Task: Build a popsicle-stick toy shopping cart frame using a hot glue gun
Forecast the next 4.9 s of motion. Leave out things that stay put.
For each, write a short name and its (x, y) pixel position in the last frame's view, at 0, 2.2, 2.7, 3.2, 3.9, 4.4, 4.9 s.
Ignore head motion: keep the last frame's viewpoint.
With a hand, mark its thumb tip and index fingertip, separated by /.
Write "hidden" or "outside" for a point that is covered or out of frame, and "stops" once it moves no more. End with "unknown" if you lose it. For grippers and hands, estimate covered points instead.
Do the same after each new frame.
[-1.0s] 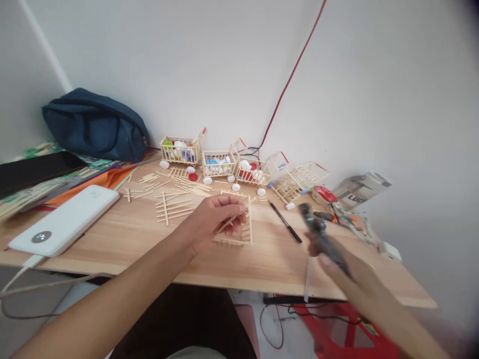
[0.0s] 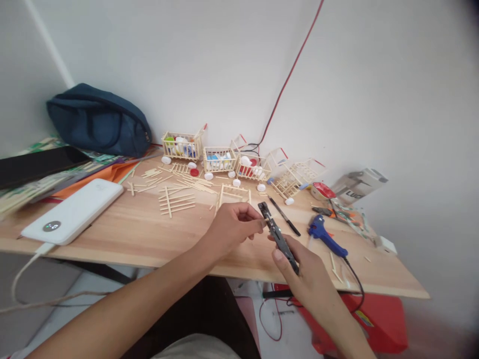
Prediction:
black hand cutter: (277, 235) (279, 212) (286, 193) (280, 185) (219, 160) (216, 158) (192, 150)
glued wooden stick lattice: (174, 200) (174, 200) (174, 200) (174, 200) (191, 208) (180, 231) (185, 215)
thin wooden stick: hidden hidden hidden hidden hidden (189, 196) (196, 184)
left hand: (264, 226)/(262, 225) (168, 190)/(171, 195) (168, 185)/(170, 187) (174, 187)/(175, 191) (189, 196)/(189, 185) (182, 218)/(198, 198) (185, 206)/(195, 196)
right hand: (274, 249)/(270, 239) (280, 206)/(262, 212) (275, 194)/(268, 194) (265, 188)/(263, 190) (209, 183)/(215, 182) (206, 184)/(210, 180) (204, 171)/(202, 167)

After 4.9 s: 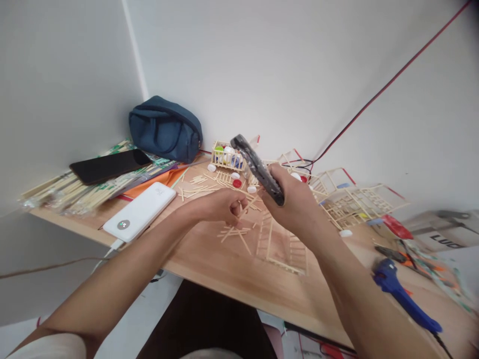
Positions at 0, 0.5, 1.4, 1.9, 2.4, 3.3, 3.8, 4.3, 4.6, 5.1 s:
black hand cutter: (257, 169) (295, 156) (249, 167) (271, 180) (276, 175) (302, 169) (320, 209) (310, 210) (328, 208) (322, 209)
glued wooden stick lattice: (235, 233) (239, 224) (246, 203) (249, 201) (252, 201) (223, 210) (217, 210) stops
thin wooden stick: (254, 204) (259, 193) hidden hidden hidden hidden (277, 205) (287, 213) (292, 212) (292, 210)
left hand: (236, 224)/(246, 214) (248, 217)/(248, 201) (254, 194)/(247, 190) (262, 174)/(251, 179) (269, 180)/(260, 180) (233, 195)/(230, 193) (262, 203)/(264, 201) (274, 211)/(277, 213) stops
right hand: (267, 193)/(267, 189) (274, 179)/(279, 170) (278, 187)/(270, 180) (270, 196)/(276, 196) (282, 197)/(282, 196) (296, 193)/(296, 197) (316, 224)/(315, 226) (309, 222)/(307, 223) (316, 221)/(313, 219) (310, 221)/(308, 223)

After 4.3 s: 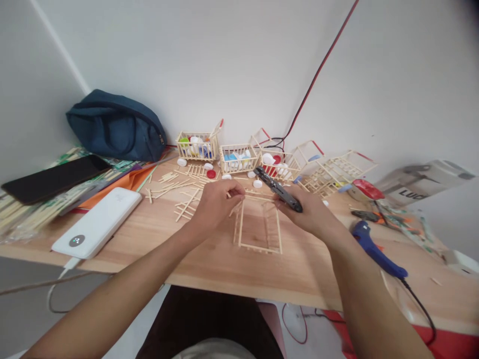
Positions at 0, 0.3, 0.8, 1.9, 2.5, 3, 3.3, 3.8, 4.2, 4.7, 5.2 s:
black hand cutter: (278, 189) (296, 184) (291, 187) (291, 187) (294, 189) (299, 189) (307, 191) (318, 219) (317, 223) (322, 228) (318, 227)
thin wooden stick: (256, 196) (262, 194) (262, 192) (261, 192) (261, 192) (276, 203) (281, 206) (300, 201) (306, 209) (312, 210) (310, 211)
left hand: (243, 197)/(245, 199) (241, 195)/(244, 198) (243, 194)/(246, 197) (245, 193)/(245, 194) (242, 192)/(244, 192) (279, 204)/(278, 207) (278, 205)/(283, 210) (309, 201)/(302, 206) (321, 215)/(306, 212) (320, 216)/(311, 217) (309, 214)/(309, 216)
right hand: (278, 202)/(277, 203) (285, 200)/(284, 198) (281, 201)/(281, 203) (281, 201)/(281, 204) (280, 201)/(280, 202) (284, 205)/(283, 207) (289, 208)/(287, 208) (308, 237)/(312, 212) (306, 240)/(312, 217) (310, 243)/(315, 248) (307, 237)/(316, 258)

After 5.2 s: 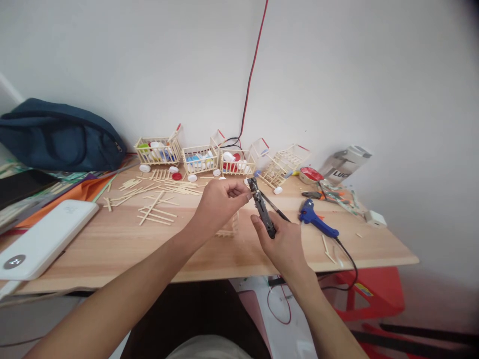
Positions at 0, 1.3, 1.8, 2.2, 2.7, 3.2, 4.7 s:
black hand cutter: (261, 206) (258, 203) (258, 209) (254, 214) (254, 194) (283, 195) (287, 187)
thin wooden stick: (251, 193) (247, 191) (244, 195) (240, 199) (238, 180) (195, 176) (166, 240)
left hand: (250, 196)/(251, 198) (245, 191)/(247, 202) (242, 193)/(250, 199) (237, 199)/(244, 205) (237, 180)/(244, 186) (198, 179)/(203, 183) (149, 176)/(145, 178)
right hand: (253, 216)/(264, 232) (248, 213)/(252, 229) (247, 224)/(247, 224) (243, 224)/(251, 242) (244, 203)/(254, 223) (272, 193)/(265, 205) (271, 186)/(261, 190)

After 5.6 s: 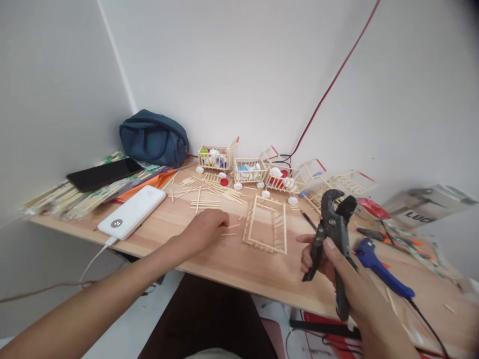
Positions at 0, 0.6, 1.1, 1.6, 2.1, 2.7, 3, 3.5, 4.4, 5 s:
black hand cutter: (333, 237) (335, 234) (341, 225) (234, 201) (260, 199) (247, 173) (258, 165) (351, 161) (345, 201) (345, 215)
glued wooden stick lattice: (206, 202) (206, 202) (203, 206) (211, 203) (210, 211) (178, 193) (180, 182) (172, 172) hidden hidden
thin wooden stick: (228, 234) (228, 234) (228, 234) (228, 234) (228, 234) (228, 234) (228, 234) (228, 234) (228, 234) (218, 194)
thin wooden stick: hidden hidden hidden hidden hidden (194, 214) (194, 214) (194, 214) (225, 224) (228, 194)
small bunch of wooden sticks: hidden hidden hidden hidden hidden (191, 198) (207, 187) (271, 179) (280, 213) (307, 216)
left hand: (223, 225)/(224, 231) (199, 192)/(203, 197) (199, 189)/(196, 194) (210, 196)/(203, 206) (199, 211)/(202, 217) (178, 192)/(182, 201) (179, 175)/(182, 187) (174, 165)/(177, 170) (214, 220)/(216, 226) (217, 202)/(216, 206)
right hand: (323, 240)/(301, 239) (321, 236)/(302, 236) (323, 230)/(299, 230) (212, 217)/(222, 217) (229, 203)/(236, 213) (219, 184)/(235, 189) (228, 176)/(242, 182) (303, 177)/(318, 182) (306, 209)/(322, 222) (317, 218)/(326, 224)

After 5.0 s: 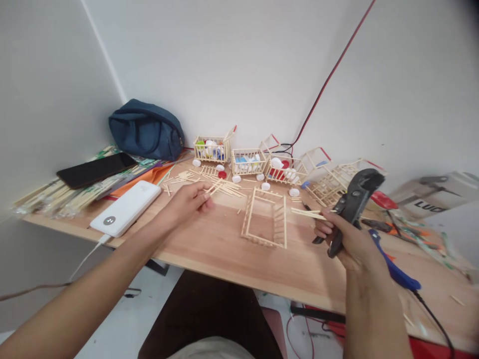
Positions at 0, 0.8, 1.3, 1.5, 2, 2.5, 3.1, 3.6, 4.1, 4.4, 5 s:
black hand cutter: (350, 207) (316, 211) (328, 205) (342, 195) (305, 179) (316, 175) (315, 179) (326, 221) (331, 240) (336, 245) (340, 253)
thin wooden stick: (213, 188) (265, 190) (275, 194) (282, 198) (288, 206) (289, 201) (283, 210) (299, 219) (324, 241) (331, 248) (335, 258)
thin wooden stick: (216, 189) (278, 188) (295, 192) (304, 196) (306, 206) (299, 199) (300, 208) hidden hidden hidden hidden
small bunch of wooden sticks: (308, 213) (301, 231) (302, 234) (302, 234) (302, 234) (302, 234) (302, 234) (302, 234) hidden hidden hidden
left hand: (212, 197)/(212, 201) (268, 195)/(266, 193) (278, 201)/(276, 197) (283, 205)/(284, 201) (298, 213)/(293, 214) (284, 221)/(289, 213) (291, 211)/(287, 217) (310, 218)/(291, 230) (332, 236)/(310, 245) (334, 241)/(317, 254) (331, 250)/(318, 261)
right hand: (319, 211)/(328, 217) (304, 223)/(316, 232) (319, 217)/(323, 222) (319, 202)/(315, 205) (284, 192)/(293, 205) (291, 186)/(299, 197) (286, 192)/(294, 210) (327, 229)/(312, 242) (344, 259)/(315, 260) (348, 265)/(319, 265) (354, 272)/(329, 283)

